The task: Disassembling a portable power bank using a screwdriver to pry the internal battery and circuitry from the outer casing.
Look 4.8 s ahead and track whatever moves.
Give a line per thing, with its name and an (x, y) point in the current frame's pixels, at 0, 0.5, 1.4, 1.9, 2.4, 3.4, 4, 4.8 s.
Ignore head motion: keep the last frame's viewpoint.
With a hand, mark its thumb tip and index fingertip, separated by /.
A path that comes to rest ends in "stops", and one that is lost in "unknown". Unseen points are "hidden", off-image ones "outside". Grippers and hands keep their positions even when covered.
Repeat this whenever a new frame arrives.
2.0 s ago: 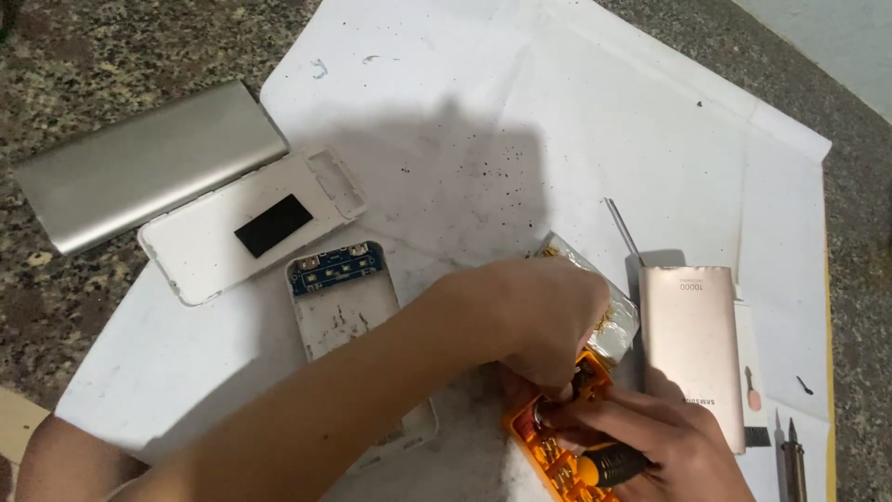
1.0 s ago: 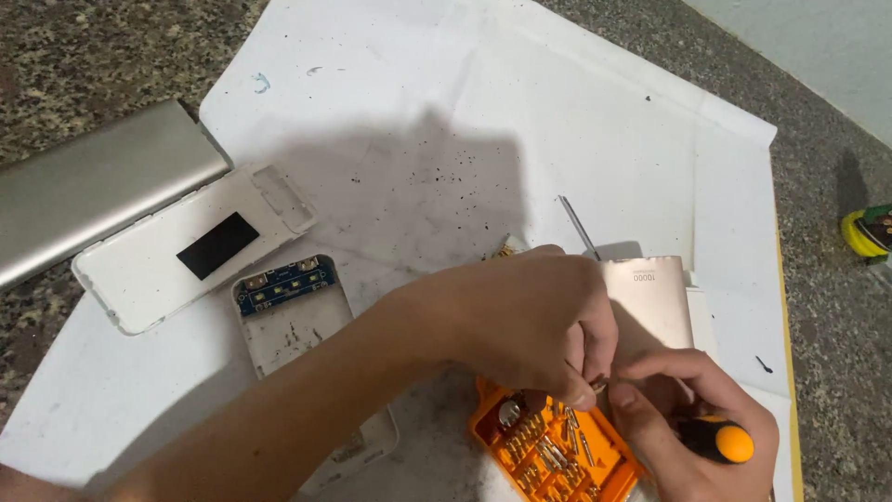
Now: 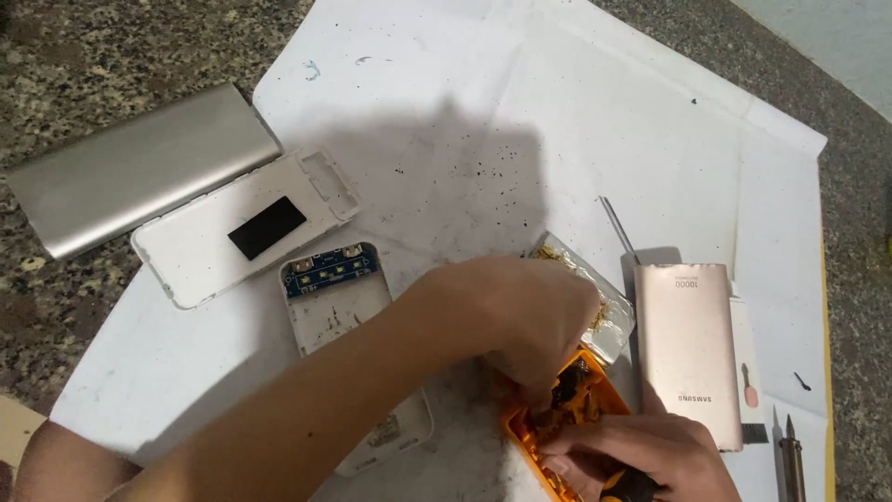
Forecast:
black and orange screwdriver: (627, 488) (618, 492) (834, 449) (840, 459) (817, 454) (795, 447) (771, 433) outside
thin metal screwdriver bit: hidden hidden (693, 392) (695, 397) (681, 396) (670, 395) (653, 396) hidden
left hand: (528, 397)/(525, 362) (524, 399)/(528, 370) (596, 401)/(597, 421) (593, 458)/(580, 426) (588, 467)/(570, 402) (597, 465)/(586, 395) (631, 382)/(604, 399) (595, 360)/(602, 368)
right hand: (558, 471)/(549, 452) (549, 462)/(541, 457) (725, 391)/(720, 377) (721, 397)/(725, 389) (707, 393)/(705, 389) (689, 398)/(691, 394) (676, 392)/(681, 398) (597, 481)/(598, 467)

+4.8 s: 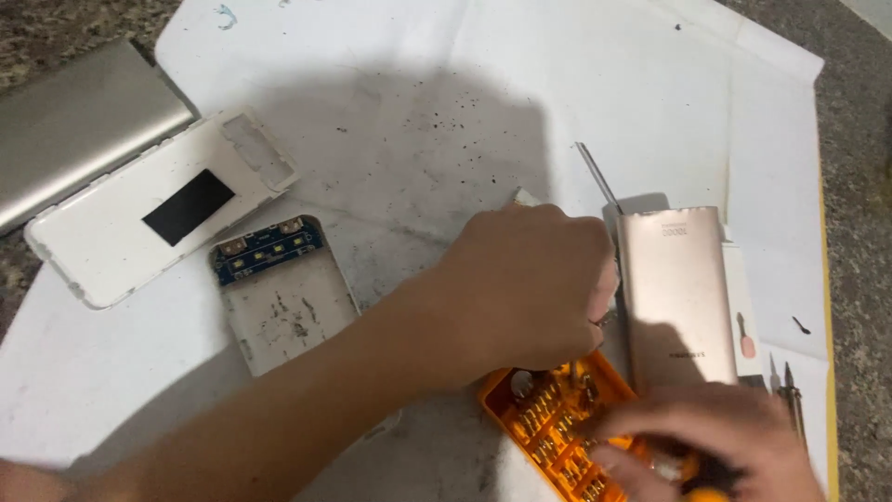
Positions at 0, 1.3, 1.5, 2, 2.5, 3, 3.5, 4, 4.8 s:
black and orange screwdriver: (708, 481) (628, 481) (619, 477) (793, 423) (810, 415) (821, 438) (807, 447) (616, 466) (575, 477)
small metal screwdriver bit: (601, 322) (599, 321) (598, 320) (636, 337) (669, 363) (669, 384) (661, 365) (604, 330) (604, 332)
left hand: (576, 327)/(585, 334) (566, 320)/(571, 338) (568, 324)/(572, 338) (617, 361)/(607, 358) (650, 387)/(622, 392) (643, 385)/(646, 402) (636, 372)/(624, 383) (555, 327)/(545, 304) (548, 325)/(549, 310)
right hand: (585, 455)/(584, 440) (549, 468)/(562, 455) (554, 468)/(562, 459) (656, 406)/(666, 384) (659, 391)/(696, 355) (649, 400)/(690, 369) (652, 398)/(680, 372) (536, 433)/(537, 445) (547, 450)/(505, 423)

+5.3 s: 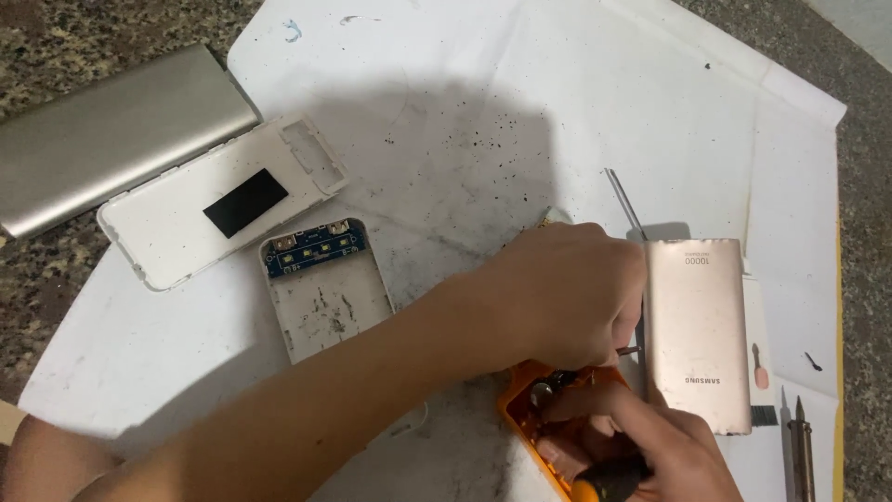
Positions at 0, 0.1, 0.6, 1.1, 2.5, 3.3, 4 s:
black and orange screwdriver: (610, 481) (615, 475) (616, 475) (603, 460) (622, 488) (660, 478) (729, 466)
left hand: (570, 338)/(579, 355) (574, 345)/(570, 346) (579, 344)/(584, 360) (585, 350)/(572, 355) (616, 368)/(608, 369) (602, 354)/(599, 377) (603, 354)/(610, 367)
right hand: (554, 452)/(558, 425) (545, 441)/(593, 440) (540, 458)/(573, 433) (548, 462)/(574, 437) (571, 455)/(572, 467) (620, 475)/(580, 436) (640, 456)/(644, 442)

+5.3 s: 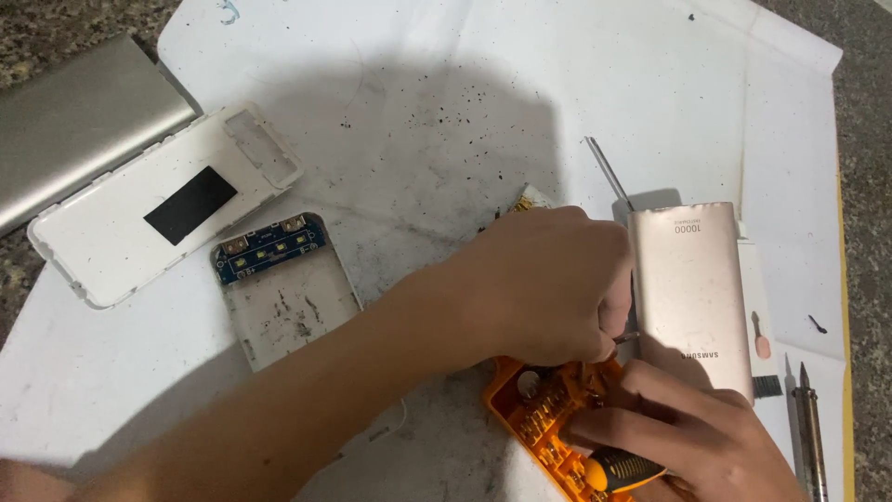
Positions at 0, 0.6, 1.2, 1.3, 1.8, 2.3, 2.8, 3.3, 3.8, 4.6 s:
black and orange screwdriver: (623, 469) (642, 458) (725, 444) (714, 428) (685, 453) (642, 470) (626, 470) (613, 470) (700, 454) (692, 443)
left hand: (585, 336)/(588, 362) (584, 343)/(573, 364) (605, 353)/(597, 361) (605, 362)/(594, 367) (572, 382)/(573, 370) (533, 370)/(545, 371) (536, 364)/(547, 373) (532, 350)/(548, 370) (549, 385)/(551, 367) (526, 368)/(540, 336)
right hand: (595, 458)/(578, 440) (607, 437)/(576, 400) (665, 413)/(673, 407) (685, 406)/(668, 378) (607, 434)/(621, 414) (578, 452)/(586, 438) (586, 488)/(566, 441) (583, 492)/(561, 432) (622, 429)/(631, 424) (645, 440)/(650, 426)

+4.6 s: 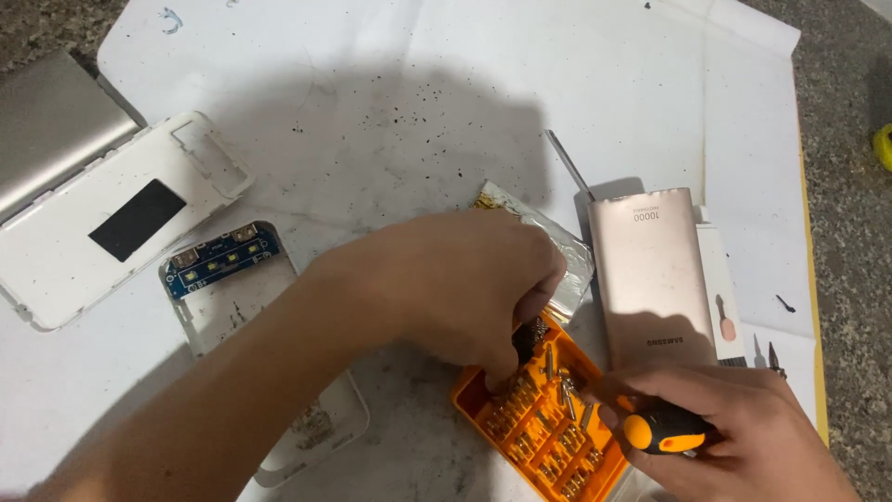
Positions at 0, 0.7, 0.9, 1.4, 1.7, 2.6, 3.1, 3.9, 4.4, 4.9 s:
black and orange screwdriver: (665, 430) (633, 455) (625, 453) (631, 454) (628, 451) (583, 480) (584, 478) (635, 444) (690, 455) (678, 462)
orange screwdriver bit case: (545, 417) (545, 417) (545, 417) (545, 417) (545, 417) (545, 417) (545, 417) (545, 417) (560, 425) (561, 429)
left hand: (487, 364)/(500, 332) (482, 379)/(505, 332) (484, 371)/(503, 333) (484, 348)/(502, 334) (490, 350)/(505, 334) (480, 336)/(493, 338) (488, 347)/(509, 336) (488, 352)/(496, 333) (521, 406)/(498, 380) (519, 418)/(523, 403)
right hand: (620, 429)/(624, 415) (598, 481)/(580, 422) (593, 462)/(577, 416) (614, 481)/(589, 417) (613, 453)/(587, 409) (556, 458)/(531, 451) (564, 467)/(529, 442) (618, 431)/(576, 383) (626, 457)/(614, 421) (622, 490)/(602, 423)

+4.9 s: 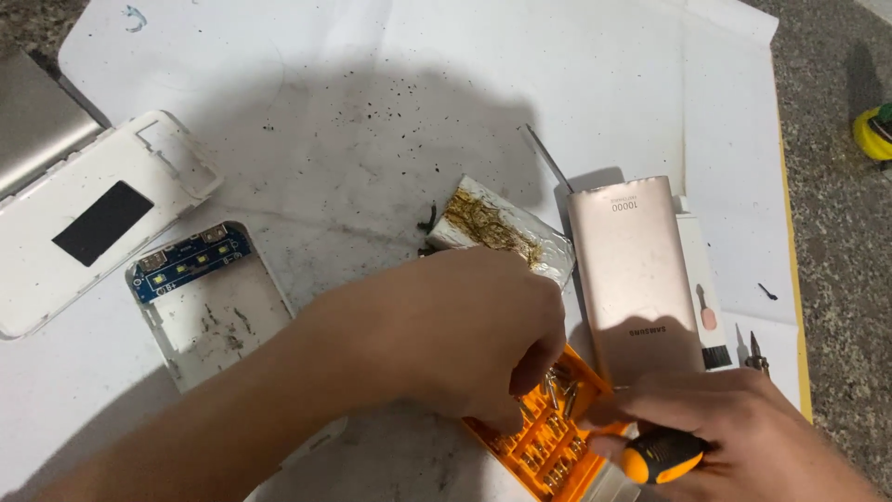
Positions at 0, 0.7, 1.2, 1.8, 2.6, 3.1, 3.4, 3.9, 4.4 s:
black and orange screwdriver: (662, 455) (634, 474) (638, 474) (641, 476) (661, 422) (630, 428) (609, 410) (616, 413) (590, 451)
orange screwdriver bit case: (544, 425) (543, 424) (540, 424) (547, 427) (559, 436) (545, 419) (530, 414) (527, 412) (522, 411)
left hand: (498, 415)/(502, 400) (492, 412)/(508, 403) (509, 415)/(527, 398) (496, 423)/(502, 396) (513, 406)/(527, 382) (513, 413)/(478, 389) (510, 382)/(486, 334) (485, 363)/(500, 344) (472, 359)/(478, 343)
right hand: (607, 484)/(587, 417) (574, 491)/(584, 468) (565, 485)/(590, 471) (588, 495)/(580, 461) (599, 419)/(598, 377) (630, 435)/(593, 393) (629, 413)/(557, 348) (588, 423)/(573, 359) (527, 432)/(543, 437)

